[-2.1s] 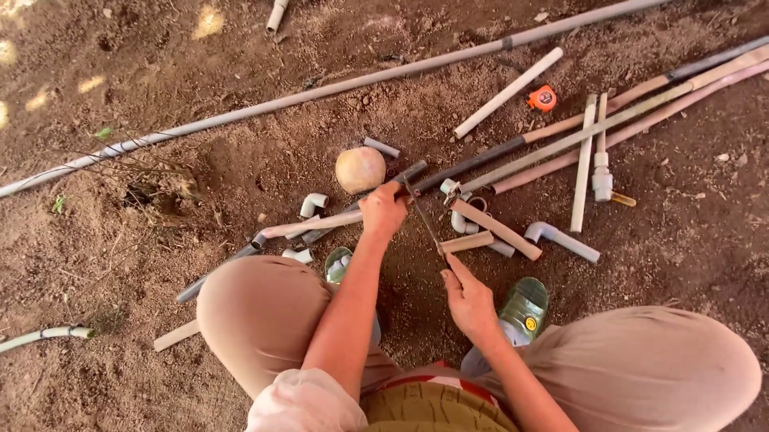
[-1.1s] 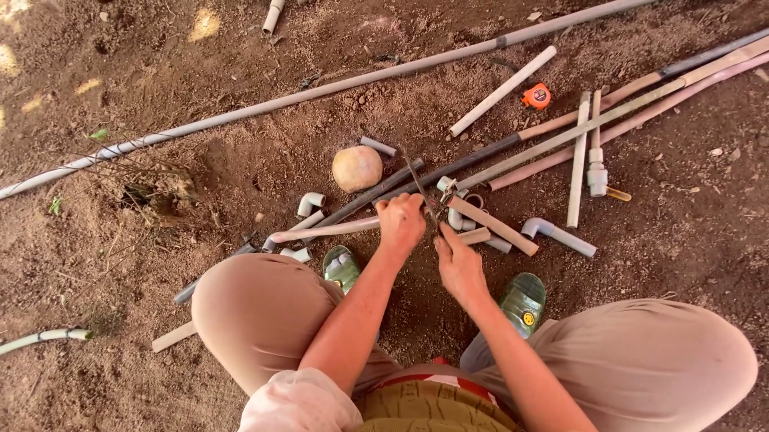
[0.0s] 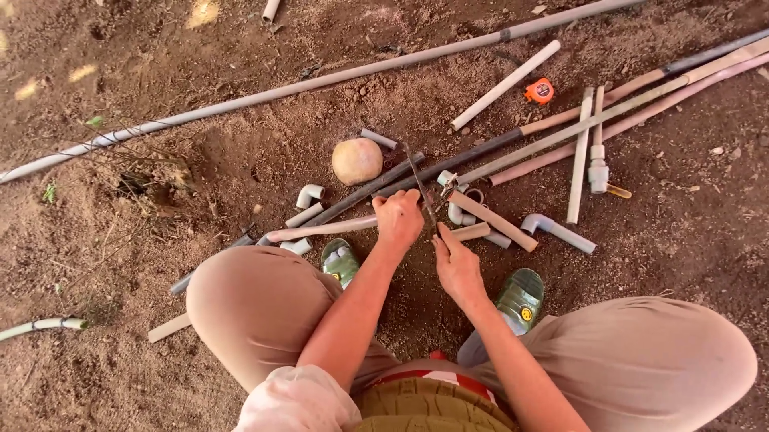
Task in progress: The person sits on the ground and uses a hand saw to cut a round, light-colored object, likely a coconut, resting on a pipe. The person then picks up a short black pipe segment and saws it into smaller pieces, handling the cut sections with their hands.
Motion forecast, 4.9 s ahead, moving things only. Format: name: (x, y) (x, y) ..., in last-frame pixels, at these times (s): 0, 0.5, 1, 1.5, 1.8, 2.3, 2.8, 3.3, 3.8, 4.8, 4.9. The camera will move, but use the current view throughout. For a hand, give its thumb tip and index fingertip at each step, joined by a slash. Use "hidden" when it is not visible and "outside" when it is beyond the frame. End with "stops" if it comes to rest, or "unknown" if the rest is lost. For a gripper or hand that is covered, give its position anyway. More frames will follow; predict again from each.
hand saw blade with dark handle: (424, 196) (428, 200) (425, 223) (430, 227) (453, 213) (439, 223) (430, 202) (416, 191) (417, 192) (428, 229) (426, 223)
left hand: (412, 202)/(417, 206) (415, 203)/(421, 209) (403, 199)/(407, 199) (404, 196)/(408, 198) (416, 198)/(413, 191) (417, 201)/(416, 200) (418, 203)/(420, 201) (407, 200)/(411, 197) (409, 203)/(415, 202) (402, 196)/(410, 197) (407, 199)/(412, 196)
right hand: (441, 243)/(440, 226) (444, 242)/(446, 227) (443, 269)/(445, 253) (449, 272)/(451, 258) (475, 270)/(476, 251) (456, 271)/(460, 253) (447, 252)/(448, 238) (434, 236)/(437, 222) (435, 229)/(436, 218) (444, 270)/(443, 257) (440, 269)/(443, 257)

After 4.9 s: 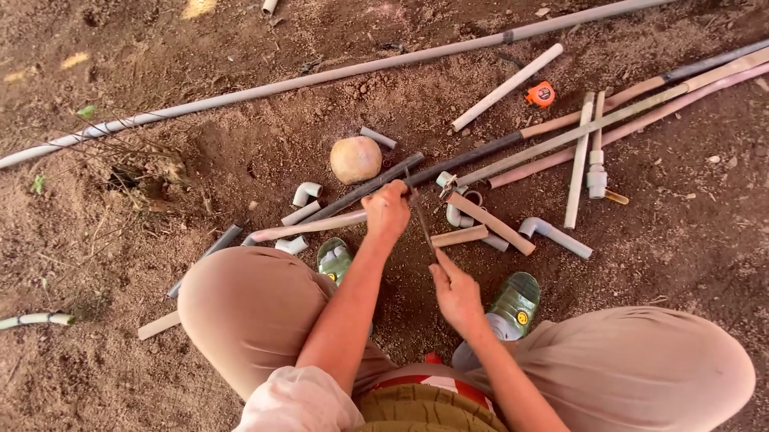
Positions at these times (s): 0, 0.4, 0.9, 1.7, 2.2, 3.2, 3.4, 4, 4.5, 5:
hand saw blade with dark handle: (422, 221) (423, 204) (417, 192) (432, 215) (428, 229) (545, 188) (488, 196) (504, 177) (473, 219) (471, 240)
pale pink pipe with dark end fittings: (328, 223) (335, 224) (334, 224) (338, 225) (333, 225) (360, 229) (370, 237) (376, 239) (376, 229) (378, 228)
left hand: (402, 198)/(407, 194) (407, 201)/(413, 198) (408, 202)/(414, 197) (410, 206)/(418, 201) (401, 202)/(406, 195) (447, 213)/(444, 203) (459, 228)/(461, 216) (469, 240)/(468, 237) (461, 211)/(461, 211) (455, 213)/(452, 214)
right hand: (436, 267)/(438, 255) (437, 251)/(438, 235) (435, 237)/(437, 223) (442, 258)/(445, 245) (443, 275)/(443, 260) (507, 243)/(510, 231) (477, 234)/(479, 230) (479, 228)/(482, 230) (488, 296)/(494, 262) (486, 307)/(489, 281)

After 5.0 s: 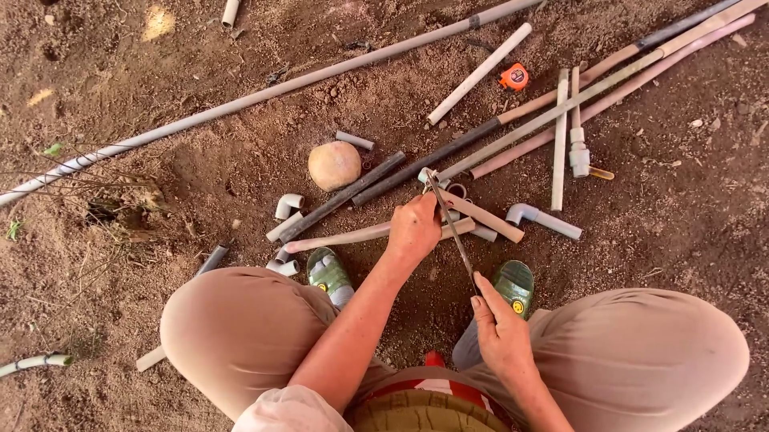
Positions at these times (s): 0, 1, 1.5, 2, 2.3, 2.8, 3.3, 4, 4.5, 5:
hand saw blade with dark handle: (455, 238) (447, 227) (436, 222) (441, 225) (432, 201) (430, 206) (432, 220) (421, 205) (428, 209) (422, 205)
pale pink pipe with dark end fittings: (361, 234) (356, 239) (353, 240) (354, 243) (356, 243) (349, 241) (346, 243) (343, 240) (342, 237) (337, 234)
left hand: (437, 210)/(434, 212) (426, 214)/(432, 218) (418, 214)/(423, 219) (425, 216)/(429, 221) (429, 220)/(433, 228) (422, 218)/(426, 221) (417, 215)/(423, 217) (415, 219)/(422, 218) (415, 215)/(425, 210) (409, 210)/(420, 206)
right hand: (476, 306)/(478, 278) (464, 284)/(463, 260) (453, 280)/(454, 259) (458, 279)/(458, 257) (449, 249)/(450, 233) (449, 254)/(449, 236) (449, 266)/(450, 248) (440, 245)/(437, 227) (444, 252)/(442, 234) (439, 248)/(437, 230)

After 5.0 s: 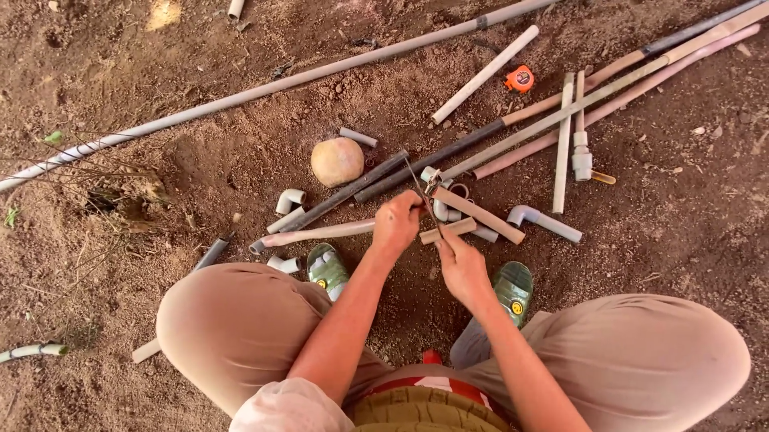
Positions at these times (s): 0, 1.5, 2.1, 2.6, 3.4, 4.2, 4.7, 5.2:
hand saw blade with dark handle: (427, 202) (425, 192) (551, 202) (483, 160) (516, 177) (520, 173) (531, 173) (516, 173)
pale pink pipe with dark end fittings: (341, 229) (347, 231) (350, 228) (382, 236) (392, 233) (381, 238) (389, 239) (389, 229)
left hand: (413, 208)/(424, 204) (419, 211)/(426, 205) (422, 194)/(425, 188) (476, 228)/(479, 214) (479, 226)/(480, 223) (479, 227)/(475, 214) (485, 249)/(478, 213) (472, 217)/(474, 213)
right hand: (442, 245)/(440, 227) (443, 230)/(441, 216) (517, 270)/(515, 260) (472, 220)/(480, 211) (484, 218)/(483, 223) (491, 220)/(489, 226) (486, 222)/(493, 219) (494, 226)/(489, 226)

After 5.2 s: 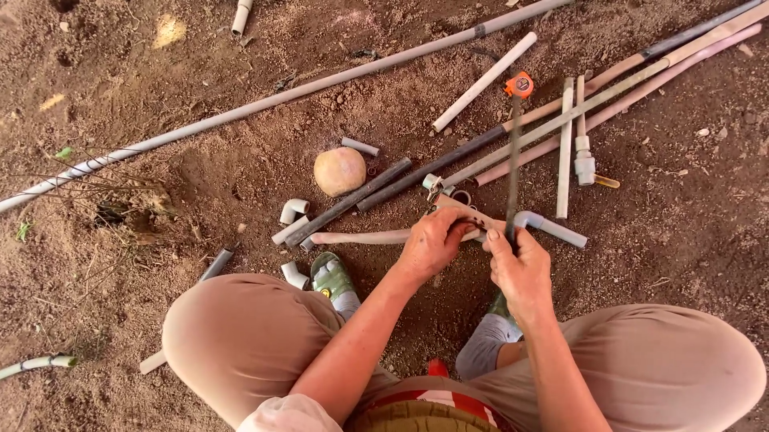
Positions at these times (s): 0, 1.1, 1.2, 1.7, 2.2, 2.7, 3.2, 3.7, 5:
hand saw blade with dark handle: (513, 180) (481, 250) (474, 231) (472, 261) (458, 259) (447, 256) (453, 261) (446, 253) (468, 247)
pale pink pipe with dark end fittings: (386, 238) (378, 235) (380, 238) (370, 239) (359, 239) (343, 238) (350, 239) (343, 237) (351, 238)
left hand: (470, 225)/(471, 220) (456, 221)/(458, 218) (460, 231)/(462, 228) (445, 227)/(448, 223) (426, 219)/(436, 218) (412, 213)/(420, 207) (423, 217)/(430, 214) (411, 217)/(416, 206) (427, 215)/(429, 211)
right hand: (492, 233)/(487, 233) (501, 312)/(497, 283) (493, 292)/(490, 267) (494, 314)/(487, 297) (479, 305)/(473, 289) (469, 312)/(464, 293) (472, 315)/(467, 295) (468, 311)/(464, 291) (483, 303)/(481, 283)

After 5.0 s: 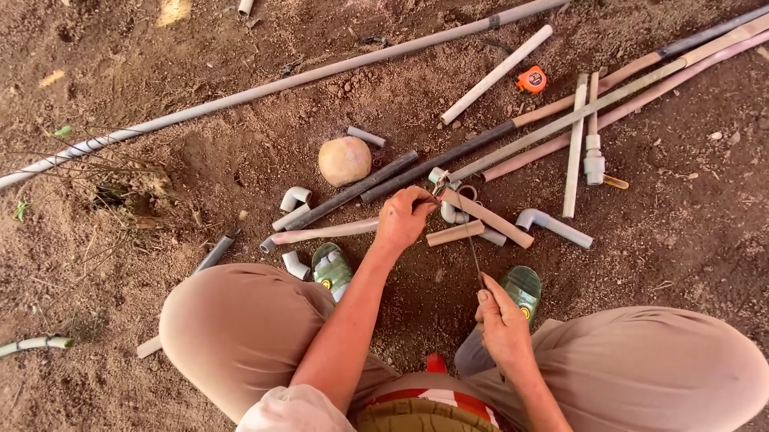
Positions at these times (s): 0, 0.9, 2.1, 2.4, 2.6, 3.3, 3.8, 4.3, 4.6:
hand saw blade with dark handle: (470, 240) (458, 249) (440, 228) (422, 258) (467, 211) (464, 179) (511, 168) (517, 174) (518, 174)
pale pink pipe with dark end fittings: (351, 228) (353, 230) (346, 233) (337, 225) (343, 224) (364, 238) (374, 239) stops
left hand: (429, 206)/(431, 202) (431, 207)/(434, 204) (422, 219)/(429, 213) (416, 196)/(414, 190) (422, 199)/(422, 192) (455, 237)/(456, 229) (468, 236)/(464, 233) stops
right hand: (483, 297)/(482, 277) (475, 301)/(474, 279) (456, 274)/(456, 260) (445, 292)/(442, 283) (488, 263)/(487, 250) (461, 224)/(466, 230) (482, 216)/(477, 224) (485, 215)/(484, 227) (484, 212)/(486, 226)

